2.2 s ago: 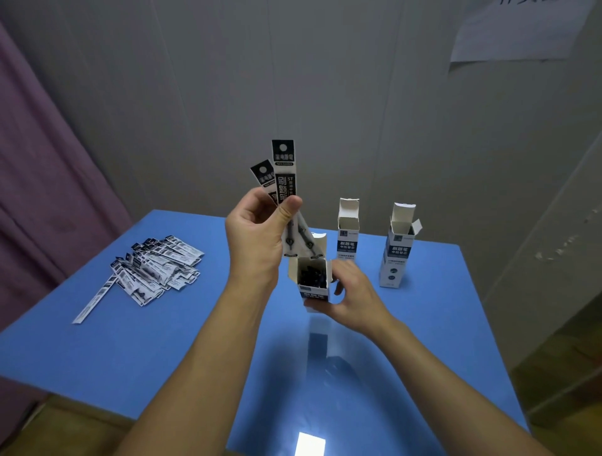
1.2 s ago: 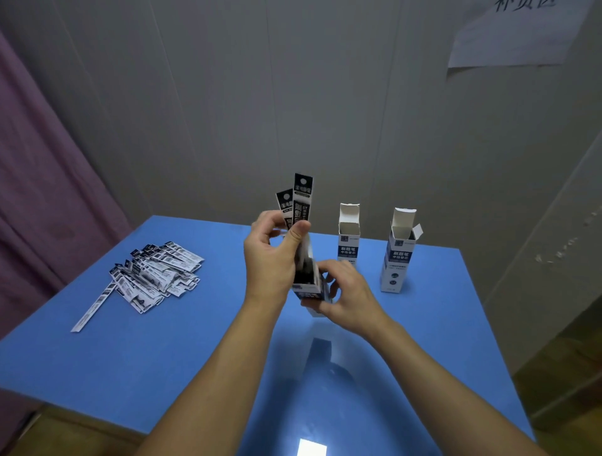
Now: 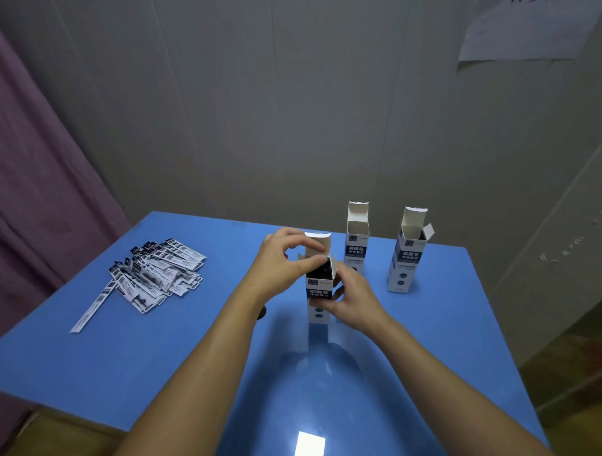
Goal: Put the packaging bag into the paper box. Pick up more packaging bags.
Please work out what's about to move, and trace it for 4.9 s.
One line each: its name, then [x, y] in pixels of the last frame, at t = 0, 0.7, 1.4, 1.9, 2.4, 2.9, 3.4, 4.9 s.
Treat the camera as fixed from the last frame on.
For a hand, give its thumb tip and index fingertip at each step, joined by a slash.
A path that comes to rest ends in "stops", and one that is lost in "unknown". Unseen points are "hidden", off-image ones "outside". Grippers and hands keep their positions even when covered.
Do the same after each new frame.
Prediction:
bunch of slim black and white packaging bags: [94, 307] [94, 307] [94, 307] [94, 307] [94, 307] [94, 307] [94, 307] [101, 278]
bunch of slim black and white packaging bags: hidden hidden hidden hidden hidden hidden [113, 284] [131, 307]
left hand: [322, 257]/[323, 253] [269, 263]/[273, 257] [241, 314]/[233, 299] [156, 374]/[145, 353] [47, 390]/[36, 382] [34, 354]/[35, 351] [69, 292]/[70, 288] [116, 280]/[106, 282]
right hand: [309, 301]/[317, 273] [319, 291]/[328, 268] [351, 323]/[358, 319] [261, 346]/[258, 315] [163, 348]/[170, 316] [125, 330]/[135, 308] [123, 285]/[132, 266] [137, 271]/[151, 255]

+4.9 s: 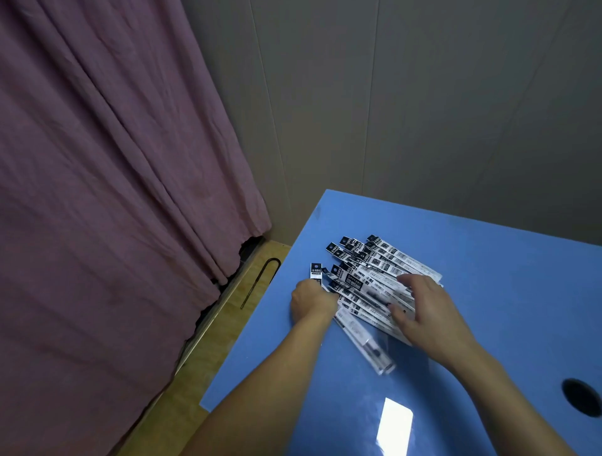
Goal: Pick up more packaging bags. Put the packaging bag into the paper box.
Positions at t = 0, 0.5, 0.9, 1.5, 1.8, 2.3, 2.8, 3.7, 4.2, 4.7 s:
bunch of slim black and white packaging bags: [316, 291] [304, 311] [295, 318] [301, 320] [292, 315] [318, 267] [412, 315] outside outside outside
bunch of slim black and white packaging bags: [361, 338] [329, 354] stops
left hand: [335, 297]/[319, 296] [297, 311]/[299, 307] [298, 313]/[289, 302] [295, 311]/[299, 308] [297, 312]/[295, 313] [324, 264]/[319, 273] [415, 316]/[410, 322] outside outside outside
right hand: [392, 304]/[400, 279] [385, 309]/[390, 284] [381, 309]/[386, 284] [366, 311]/[368, 286] [353, 300]/[355, 279] [376, 315]/[394, 296] outside outside outside outside

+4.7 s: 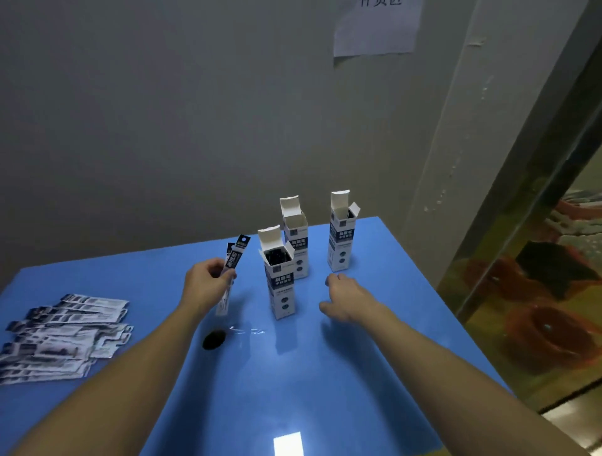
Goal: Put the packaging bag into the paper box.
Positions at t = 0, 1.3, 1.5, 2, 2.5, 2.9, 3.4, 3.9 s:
open white and navy paper box: [280, 281] [278, 286] [274, 284] [265, 286] [264, 291] [261, 289] [262, 290] [264, 294]
bunch of slim black and white packaging bags: [229, 274] [230, 261] [257, 237] [257, 225] [231, 243] [263, 240] [270, 237] [259, 237]
left hand: [230, 272]/[233, 276] [235, 264]/[234, 257] [265, 236]/[261, 236] [258, 223]/[265, 230] [234, 241]/[236, 256] [263, 251]/[264, 239] [272, 240]/[270, 237] [260, 239]/[262, 243]
right hand: [323, 302]/[331, 285] [285, 302]/[279, 277] [280, 300]/[270, 272] [273, 302]/[263, 274] [269, 308]/[261, 281] [266, 304]/[261, 278] [268, 302]/[264, 281] [269, 304]/[263, 283]

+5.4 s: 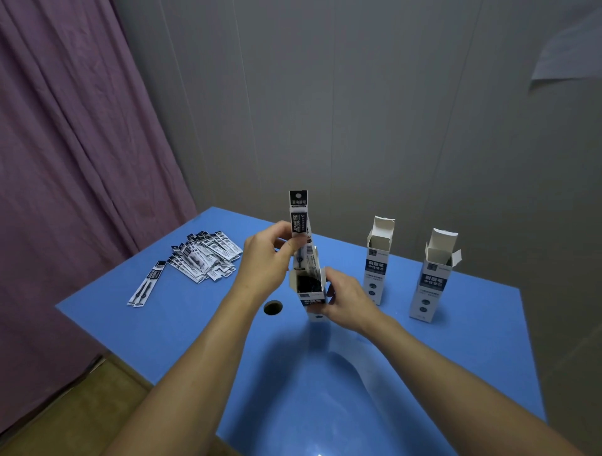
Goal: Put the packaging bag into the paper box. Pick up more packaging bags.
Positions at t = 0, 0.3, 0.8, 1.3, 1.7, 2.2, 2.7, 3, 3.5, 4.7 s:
open white and navy paper box: [312, 294] [312, 294] [310, 289] [310, 292] [312, 294] [313, 268] [318, 277] stops
bunch of slim black and white packaging bags: [300, 235] [301, 230] [301, 258] [305, 271] hidden hidden hidden hidden hidden hidden
left hand: [300, 236]/[304, 238] [300, 233]/[304, 236] [307, 265]/[303, 255] [308, 267]/[308, 262] [307, 261]/[308, 259] [261, 247]/[269, 240] [228, 284]/[233, 273] [201, 305]/[202, 295] [132, 328]/[130, 313] [132, 283]/[120, 284]
right hand: [308, 306]/[313, 284] [307, 306]/[311, 281] [306, 301]/[309, 277] [304, 303]/[308, 278] [305, 306]/[311, 281] [306, 274]/[317, 255] [313, 298]/[336, 290] [316, 322]/[321, 319] [227, 311]/[233, 299] [170, 266]/[173, 262]

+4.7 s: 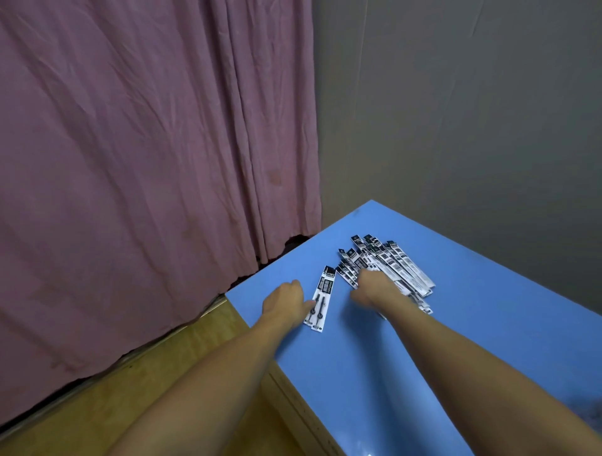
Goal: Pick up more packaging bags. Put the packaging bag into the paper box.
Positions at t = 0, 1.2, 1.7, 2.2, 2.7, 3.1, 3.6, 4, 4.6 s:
bunch of slim black and white packaging bags: [321, 299] [296, 273] [354, 279] [465, 368] [561, 455] [555, 407] [584, 383] outside outside
left hand: [312, 298]/[295, 291] [307, 276]/[301, 270] [365, 283]/[363, 267] [474, 376]/[467, 369] outside [560, 406]/[564, 409] [578, 384]/[597, 378] outside outside
right hand: [360, 290]/[363, 286] [359, 290]/[357, 283] [428, 347]/[440, 341] outside outside outside outside outside outside

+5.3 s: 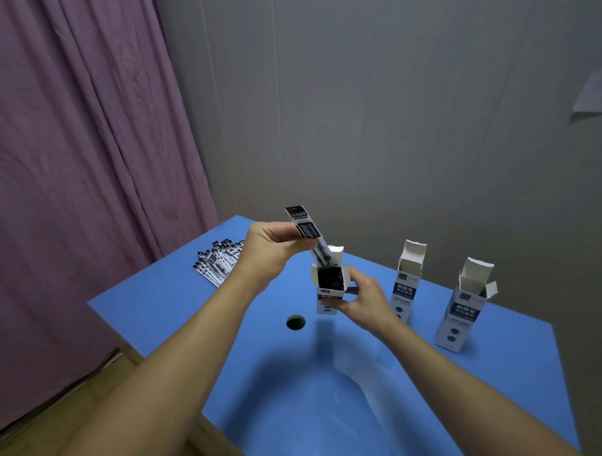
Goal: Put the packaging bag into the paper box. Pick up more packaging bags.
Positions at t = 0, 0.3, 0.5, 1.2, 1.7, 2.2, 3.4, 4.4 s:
open white and navy paper box: [329, 289] [328, 281] [326, 278] [328, 280] [330, 284] [341, 294] [346, 294] hidden
bunch of slim black and white packaging bags: [311, 237] [319, 242] [318, 250] [326, 261] hidden hidden hidden hidden
left hand: [313, 244]/[315, 229] [318, 248]/[321, 236] [320, 255]/[319, 246] [326, 264]/[323, 255] [330, 266]/[331, 263] [281, 275]/[291, 264] [141, 327]/[135, 310] [120, 278]/[117, 272]
right hand: [324, 300]/[327, 281] [322, 293]/[326, 274] [319, 289]/[324, 268] [321, 294]/[327, 271] [323, 296]/[328, 273] [334, 298]/[343, 280] [231, 311]/[232, 298] [172, 270]/[177, 262]

